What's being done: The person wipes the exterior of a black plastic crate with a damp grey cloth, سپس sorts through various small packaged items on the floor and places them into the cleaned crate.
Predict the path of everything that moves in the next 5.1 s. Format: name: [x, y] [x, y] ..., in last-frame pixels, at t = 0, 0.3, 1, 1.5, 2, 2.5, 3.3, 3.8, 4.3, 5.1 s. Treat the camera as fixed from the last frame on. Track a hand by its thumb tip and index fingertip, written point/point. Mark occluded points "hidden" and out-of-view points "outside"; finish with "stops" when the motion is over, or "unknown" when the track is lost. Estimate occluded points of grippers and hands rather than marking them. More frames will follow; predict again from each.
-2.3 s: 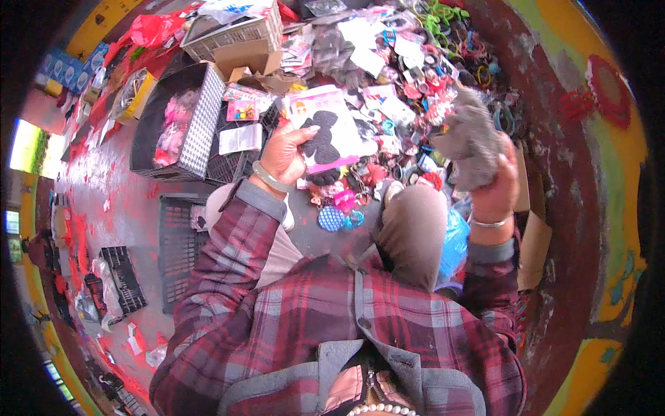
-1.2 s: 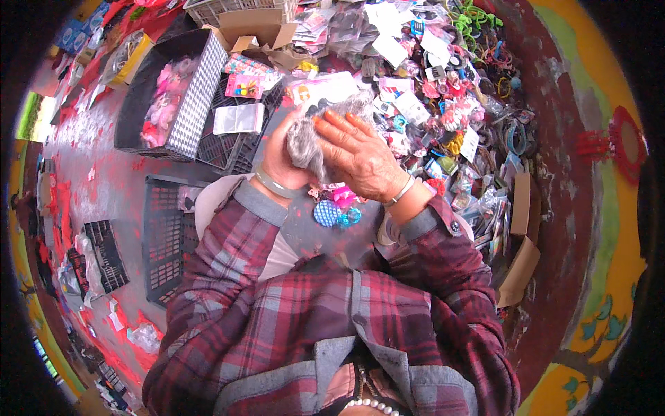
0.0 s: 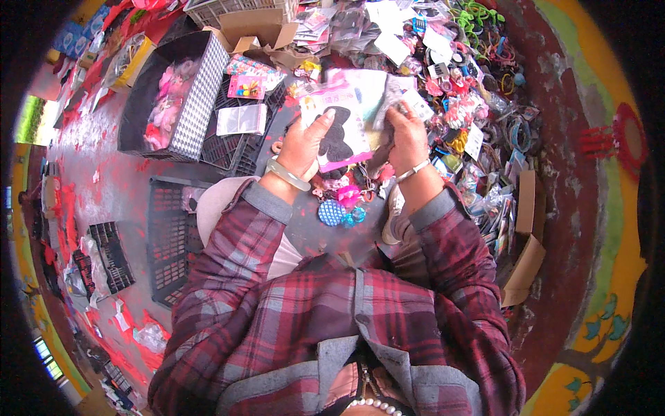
grey cloth: [393, 109] [413, 106] [364, 112] [338, 100] [353, 105] [328, 118] [319, 118] [353, 96] [366, 137] [360, 144]
stack of pink and white hair accessory packets: [341, 120] [307, 125] [323, 100] [337, 131] [349, 161] [324, 163] [335, 154] [341, 148] [323, 116] [315, 124]
left hand: [329, 114]/[333, 101] [308, 119]/[286, 83] [321, 115]/[337, 106] [358, 154]/[368, 135] [340, 136]/[350, 116] [332, 129]/[338, 125] [282, 93]/[318, 90] [325, 112]/[337, 105] [306, 100]/[315, 85] [285, 91]/[305, 82]
right hand: [388, 108]/[390, 96] [415, 100]/[414, 91] [369, 134]/[363, 110] [344, 118]/[344, 92] [365, 126]/[357, 104] [341, 130]/[335, 107] [324, 156]/[312, 131] [375, 99]/[359, 91] [376, 108]/[350, 107] [348, 138]/[338, 121]

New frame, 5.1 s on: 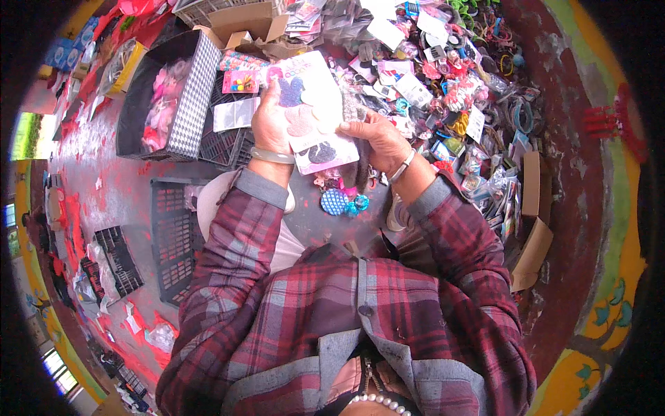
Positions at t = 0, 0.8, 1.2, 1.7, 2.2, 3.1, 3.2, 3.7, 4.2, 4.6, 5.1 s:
grey cloth: [356, 130] [336, 103] [326, 103] [332, 105] [377, 124] [321, 120] [327, 115] [323, 111] [319, 117] [377, 118] [360, 117]
stack of pink and white hair accessory packets: [310, 112] [315, 83] [314, 76] [311, 85] [337, 105] [321, 86] [314, 86] [336, 75] [312, 77] [325, 91] [313, 97]
left hand: [277, 81]/[297, 71] [290, 85]/[327, 76] [305, 91]/[330, 82] [300, 88]/[325, 77] [301, 88]/[326, 78] [288, 94]/[322, 86] [293, 99]/[326, 89] [313, 106]/[336, 96] [288, 86]/[318, 76] [287, 79]/[313, 65] [287, 85]/[307, 74]
right hand: [344, 124]/[333, 108] [354, 121]/[345, 93] [324, 134]/[325, 96] [332, 133]/[335, 101] [392, 79]/[383, 85] [321, 144]/[325, 109] [323, 141]/[327, 107] [330, 148]/[324, 102] [318, 154]/[319, 111] [389, 87]/[380, 89] [357, 133]/[366, 99]

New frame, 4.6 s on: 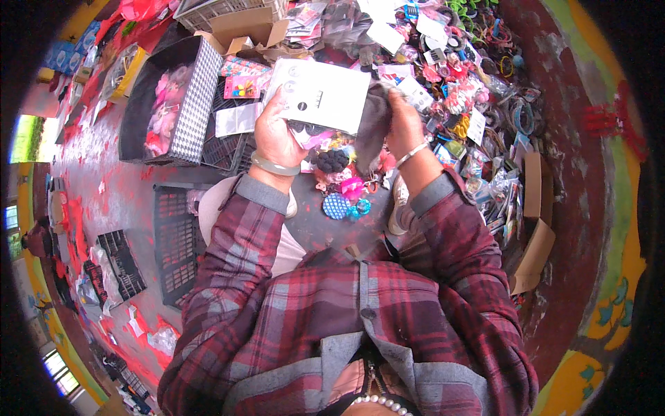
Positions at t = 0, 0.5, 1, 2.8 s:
grey cloth: [373, 123] [356, 122] hidden [339, 200]
stack of pink and white hair accessory packets: [320, 98] [309, 104] [315, 101] [154, 189]
left hand: [283, 87]/[308, 72] [283, 92]/[303, 81] [314, 100]/[316, 82] [157, 195]/[148, 178]
right hand: [384, 92]/[376, 94] [353, 138]/[361, 104] [363, 121]/[355, 111] [321, 154]/[314, 152]

